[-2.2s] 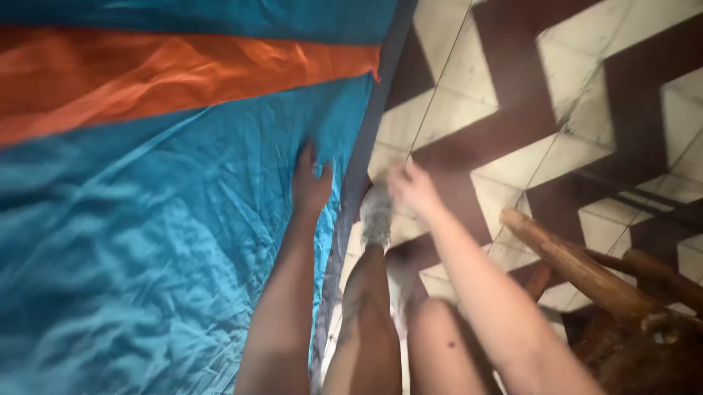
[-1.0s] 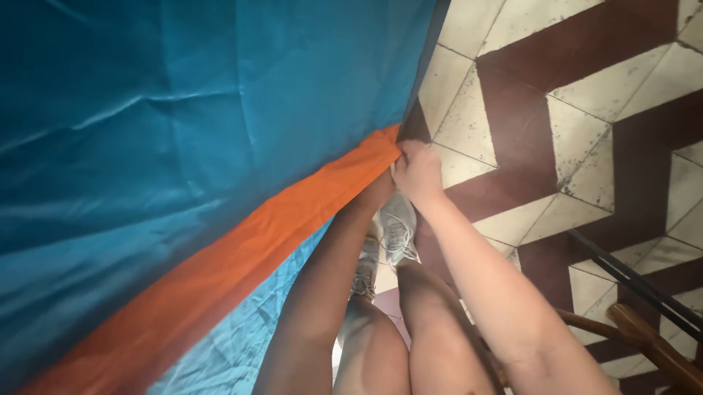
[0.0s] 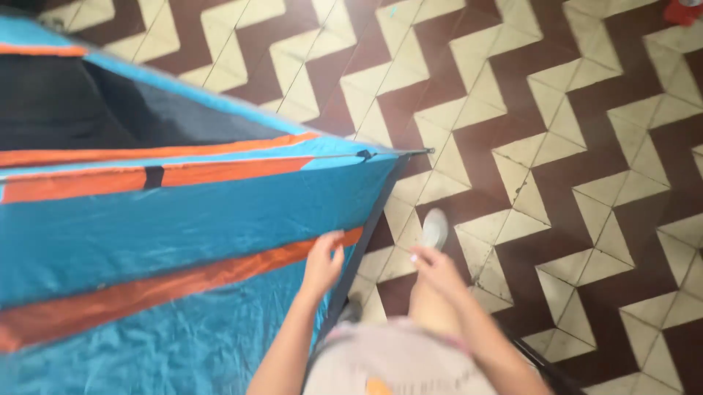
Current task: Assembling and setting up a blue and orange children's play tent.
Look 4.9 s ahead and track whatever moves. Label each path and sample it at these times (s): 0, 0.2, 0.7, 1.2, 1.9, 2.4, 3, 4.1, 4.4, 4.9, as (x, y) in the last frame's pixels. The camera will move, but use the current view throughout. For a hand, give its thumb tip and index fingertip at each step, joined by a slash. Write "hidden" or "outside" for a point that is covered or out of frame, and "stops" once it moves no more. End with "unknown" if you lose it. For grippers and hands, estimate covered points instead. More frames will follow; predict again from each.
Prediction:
black mesh tent door: (99, 104) (99, 104) (99, 104) (99, 104) (99, 104) (99, 104) (47, 111) (128, 110) (157, 100) (199, 88)
left hand: (341, 245)/(341, 230) (355, 207)/(353, 194) (368, 136)/(360, 126) (280, 12)/(268, 11) (191, 6)/(179, 14) (21, 14)/(2, 27) outside outside outside outside
right hand: (413, 259)/(411, 247) (476, 222)/(470, 212) (472, 56)/(460, 52) outside outside outside outside (143, 6)/(151, 6) (172, 8)/(178, 10) (197, 19)/(201, 19)

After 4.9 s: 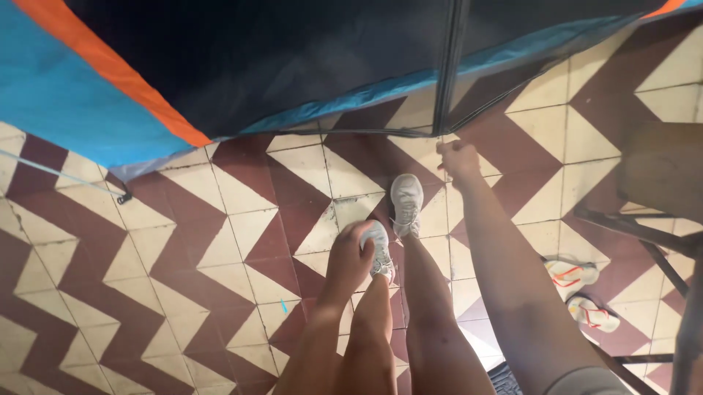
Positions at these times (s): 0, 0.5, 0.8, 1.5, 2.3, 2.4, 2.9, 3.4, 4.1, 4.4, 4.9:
black mesh tent door: (384, 49) (383, 26) outside (303, 21) (318, 37) (305, 43) (303, 31) (303, 31) outside (382, 15) outside
left hand: (371, 239)/(370, 223) (344, 206)/(341, 191) (318, 181)/(313, 166) (217, 131)/(211, 113) (214, 126)/(210, 105) (222, 129)/(216, 111) (283, 157)/(269, 132) (499, 86)/(496, 71) outside outside (550, 17)/(554, 12)
right hand: (438, 146)/(440, 152) (430, 130)/(434, 133) (397, 132)/(399, 125) (231, 111)/(236, 104) (306, 93)/(312, 92) (343, 84)/(350, 86) (459, 59)/(460, 60) (623, 76)/(629, 60) outside outside outside

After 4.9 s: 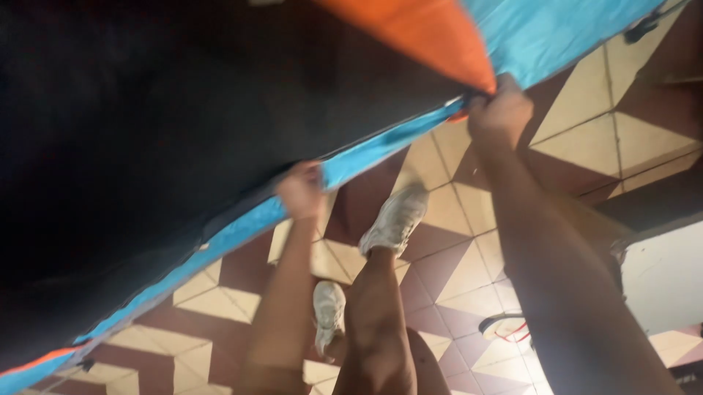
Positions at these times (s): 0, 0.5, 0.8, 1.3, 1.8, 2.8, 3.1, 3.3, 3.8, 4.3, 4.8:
left hand: (315, 169)/(316, 163) (212, 274)/(208, 260) outside unknown
right hand: (479, 98)/(485, 89) (342, 206)/(360, 184) outside/(224, 382) unknown

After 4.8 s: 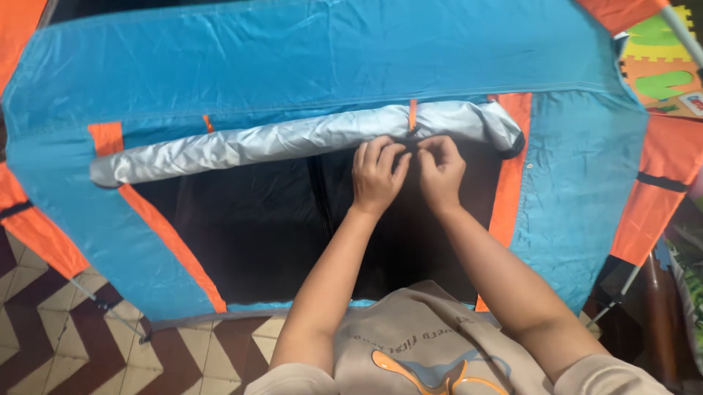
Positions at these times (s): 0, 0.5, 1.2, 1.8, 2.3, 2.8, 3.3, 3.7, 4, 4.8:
blue tent door flap with silver lining: (308, 137) (336, 188) (336, 188) (323, 191) (315, 201) (288, 224) (287, 231) (289, 245) (293, 250) (261, 271)
left hand: (408, 156)/(402, 149) (334, 206)/(315, 200) (133, 184)/(120, 170) (139, 184)/(126, 167) (128, 161)/(129, 154) (76, 168)/(74, 166) (104, 220)/(98, 211) (124, 262)/(120, 256) (143, 289)/(140, 283) (160, 297)/(157, 296)
right hand: (425, 150)/(422, 147) (360, 196)/(360, 191) (180, 239)/(178, 221) (134, 208)/(135, 192) (133, 163)/(137, 164) (92, 165)/(106, 161) (126, 224)/(126, 230) (139, 253)/(140, 259) (160, 283)/(163, 289) (169, 288)/(170, 290)

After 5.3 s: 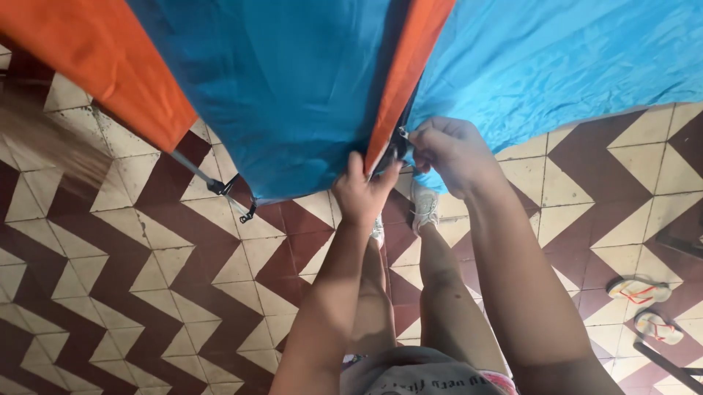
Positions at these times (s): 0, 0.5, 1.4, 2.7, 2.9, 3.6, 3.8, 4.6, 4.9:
blue tent door flap with silver lining: (555, 64) (562, 66) (485, 85) outside outside outside outside outside outside
left hand: (398, 164)/(370, 166) (379, 155)/(369, 165) (345, 168)/(343, 170) (432, 170)/(428, 156) (477, 165)/(475, 152) outside outside unknown
right hand: (416, 135)/(417, 143) (399, 162)/(403, 175) (363, 169)/(370, 174) (462, 176)/(475, 156) (510, 170)/(522, 158) outside outside unknown

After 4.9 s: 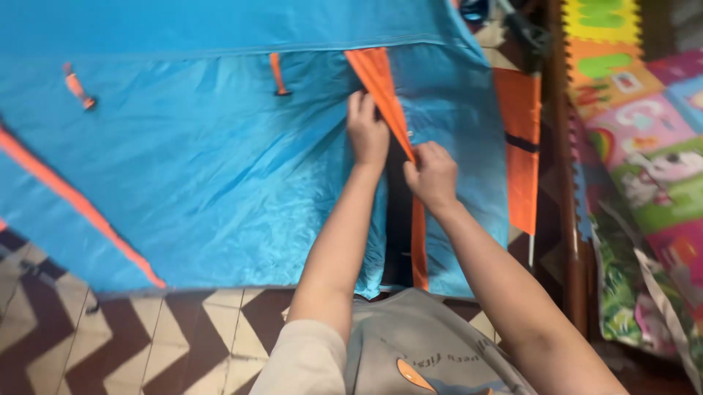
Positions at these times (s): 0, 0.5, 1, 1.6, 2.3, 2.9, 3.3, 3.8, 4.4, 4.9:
blue tent door flap with silver lining: (209, 181) (229, 193) (224, 195) (269, 209) (330, 235) (338, 239) (339, 237) (341, 238) (336, 240) (338, 243)
left hand: (383, 105)/(372, 94) (381, 136)/(386, 129) (401, 232)/(401, 233) (414, 290)/(413, 290) (418, 273)/(421, 268) (419, 259)/(420, 258) (417, 274)/(419, 270) (425, 273)/(427, 267) (423, 284)/(426, 279) (423, 271)/(422, 269)
right hand: (408, 163)/(413, 157) (412, 171)/(414, 162) (410, 197)/(412, 187) (432, 284)/(436, 278) (442, 300)/(444, 301) (446, 303)/(449, 302) (416, 271)/(425, 273) (417, 280)/(421, 272) (433, 298)/(449, 296) (426, 284)/(425, 277)

